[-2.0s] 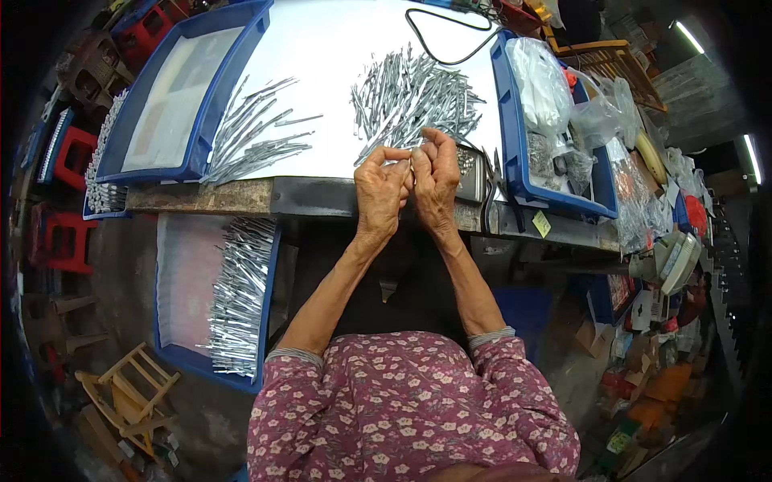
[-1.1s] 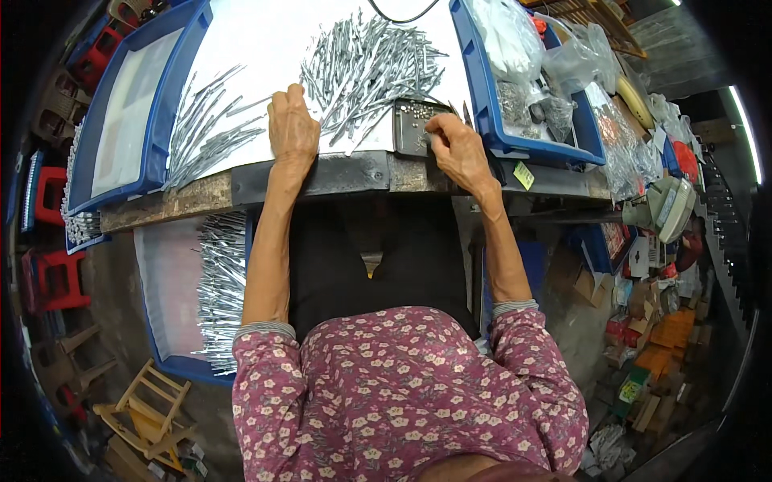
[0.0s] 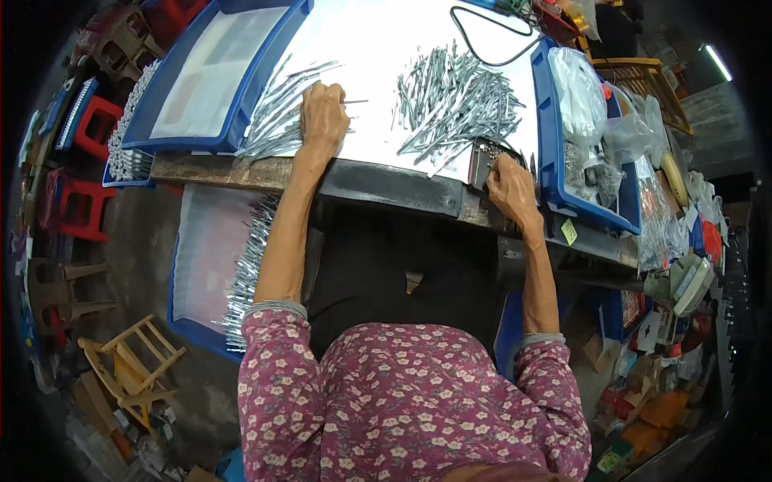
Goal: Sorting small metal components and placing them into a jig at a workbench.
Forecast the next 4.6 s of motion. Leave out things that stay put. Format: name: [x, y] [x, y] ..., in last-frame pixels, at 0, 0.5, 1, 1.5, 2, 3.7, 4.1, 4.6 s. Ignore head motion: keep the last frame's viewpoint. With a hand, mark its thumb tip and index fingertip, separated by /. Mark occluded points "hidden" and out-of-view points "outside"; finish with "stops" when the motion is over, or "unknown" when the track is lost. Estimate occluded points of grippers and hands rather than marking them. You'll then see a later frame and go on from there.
thin silver metal strip: hidden [352, 97] [403, 120] [468, 161] [473, 167] [473, 173] stops
left hand: [338, 106]/[339, 100] [335, 97]/[341, 94] [393, 118]/[401, 110] [459, 161]/[461, 161] [462, 169]/[466, 169] [465, 181]/[468, 181] stops
right hand: [495, 172]/[501, 170] [507, 165]/[508, 172] [509, 171]/[504, 167] [488, 169]/[486, 161] stops

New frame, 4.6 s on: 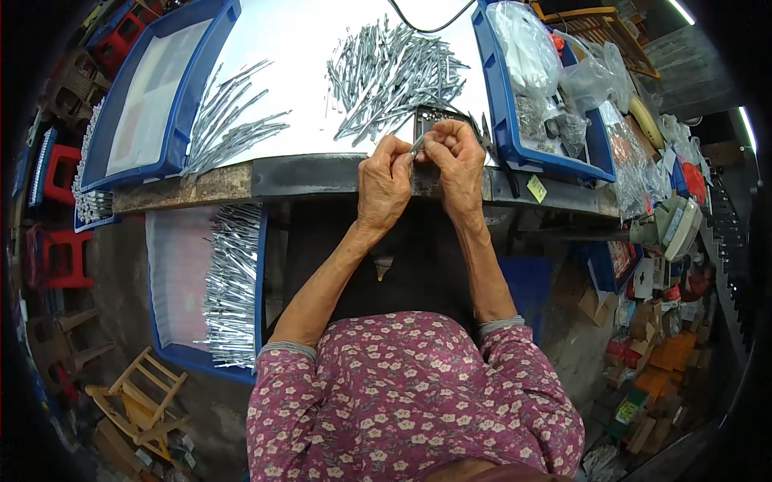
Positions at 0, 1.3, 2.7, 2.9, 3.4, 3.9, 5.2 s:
thin silver metal strip: [417, 147] [400, 142] [397, 137] [395, 139] [393, 137] [383, 134] [368, 136]
left hand: [408, 156]/[410, 157] [396, 150]/[398, 143] [392, 147]/[393, 140] [390, 146]/[393, 141] [388, 147]/[393, 141] [372, 141]/[379, 132] [369, 144]/[373, 140]
right hand: [426, 141]/[433, 129] [424, 118]/[429, 115] [402, 144]/[408, 134] [402, 144]/[408, 134] [404, 139]/[410, 119] [390, 131]/[390, 117] [379, 129]/[381, 115]

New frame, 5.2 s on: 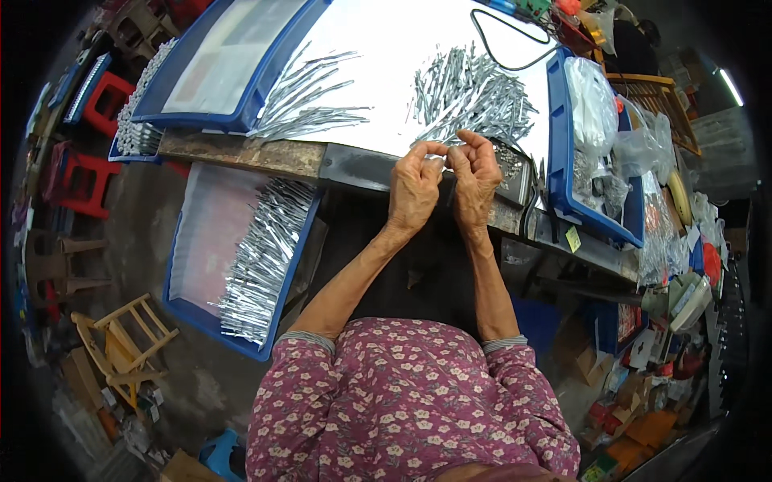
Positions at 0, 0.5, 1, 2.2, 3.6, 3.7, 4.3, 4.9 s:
thin silver metal strip: [444, 153] [377, 122] [371, 132] stops
thin silver metal strip: hidden hidden hidden [418, 125] [461, 165] [462, 165] [484, 165] [486, 170]
left hand: [442, 160]/[446, 157] [380, 135]/[388, 127] [347, 106]/[346, 105] [412, 133]/[412, 130] [460, 175]/[459, 167] [461, 174]/[461, 167] [480, 172]/[481, 166] [485, 175]/[482, 170]
right hand: [455, 150]/[458, 136] [464, 157]/[465, 143] [481, 173]/[480, 157] [511, 174]/[513, 170] [513, 167]/[508, 170] [511, 168]/[507, 170] [501, 170]/[501, 162] [494, 172]/[497, 165]

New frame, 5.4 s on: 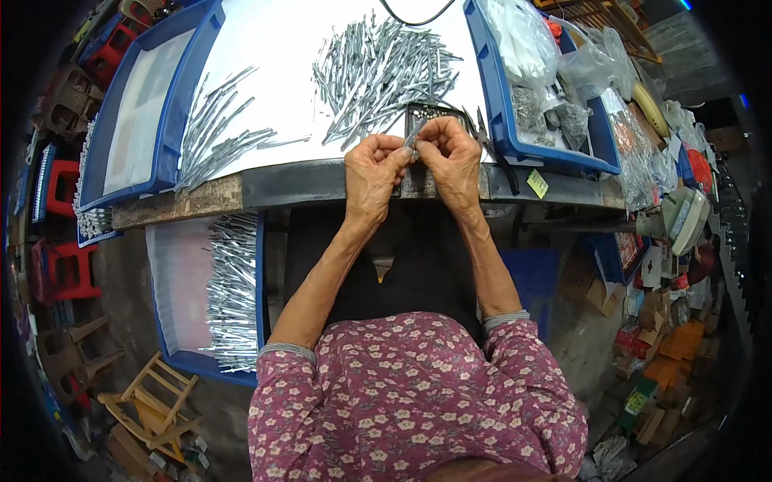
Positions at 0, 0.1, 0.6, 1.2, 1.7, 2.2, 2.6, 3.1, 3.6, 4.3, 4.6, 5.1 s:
thin silver metal strip: [410, 142] [411, 142] [411, 144] [410, 144] [410, 144] [412, 143] [407, 141] [404, 142] [401, 143] [397, 147] stops
left hand: [408, 149]/[405, 146] [409, 150]/[406, 146] [410, 154]/[407, 153] [409, 152]/[407, 151] [404, 151]/[403, 150] [402, 149]/[403, 150] [401, 145]/[401, 150] [398, 149]/[399, 152] [396, 147]/[397, 149] [394, 156]/[395, 154] [390, 155]/[390, 149] [387, 149]/[389, 143]
right hand: [420, 142]/[423, 136] [420, 142]/[423, 137] [417, 144]/[423, 140] [418, 144]/[425, 139] [418, 144]/[425, 136] [427, 146]/[427, 134] [415, 138]/[423, 129] [412, 139]/[420, 130] [450, 124]/[450, 122] [433, 126]/[439, 124] [431, 123]/[436, 123] [402, 144]/[406, 138]

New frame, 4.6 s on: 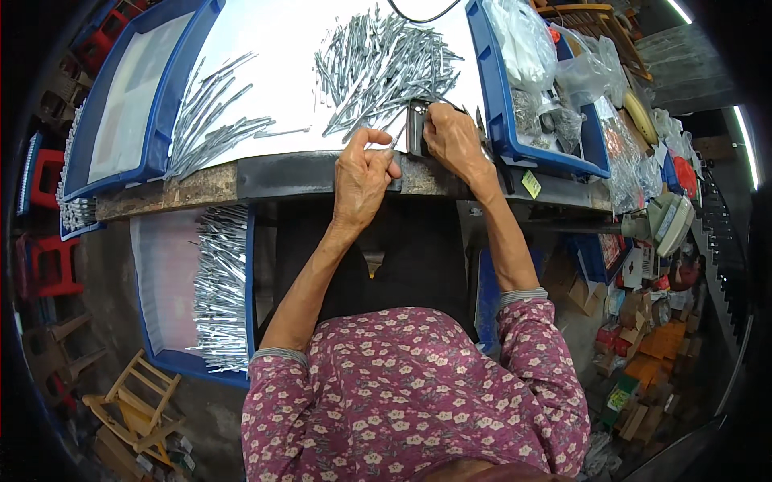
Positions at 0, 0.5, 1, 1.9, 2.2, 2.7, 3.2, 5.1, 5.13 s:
thin silver metal strip: [396, 141] [396, 139] [394, 139] [394, 131] [394, 129] [391, 129] [392, 130] [312, 103] [312, 103]
left hand: [392, 150]/[391, 144] [390, 144]/[391, 138] [390, 144]/[392, 141] [387, 140]/[391, 138] [386, 133]/[390, 132] [385, 132]/[391, 131] [389, 135]/[391, 133] [229, 83]/[231, 75] [227, 85]/[230, 78]
right hand: [431, 121]/[436, 120] [405, 140]/[409, 135] [399, 144]/[406, 134] [402, 134]/[412, 114] [401, 129]/[410, 111] [406, 119]/[400, 113] [398, 124]/[408, 105] [364, 263]/[355, 251] [364, 265]/[355, 253]

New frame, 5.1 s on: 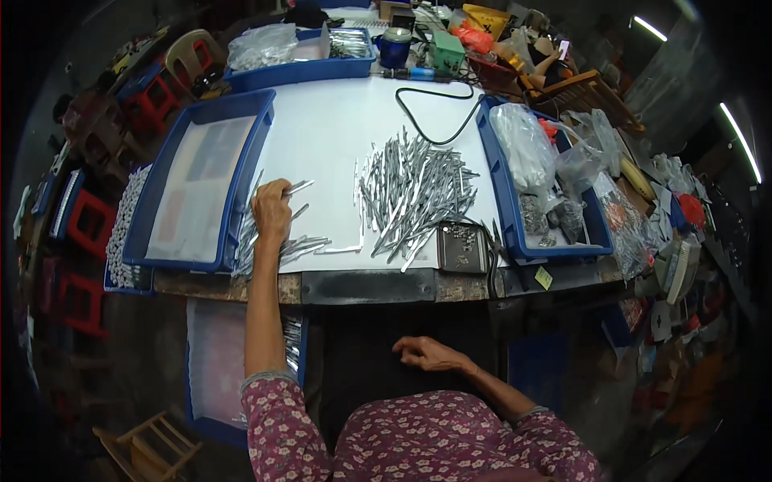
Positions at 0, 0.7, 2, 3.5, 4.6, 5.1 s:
left hand: [286, 196]/[288, 189] [288, 204]/[292, 194] [277, 219]/[281, 210] [279, 210]/[286, 195] [288, 202]/[292, 192] [294, 203]/[298, 191]
right hand: [405, 359]/[397, 350] [404, 379]/[384, 372] [388, 386]/[379, 385] [391, 396]/[380, 392] [401, 395]/[387, 393] [390, 389]/[391, 394]

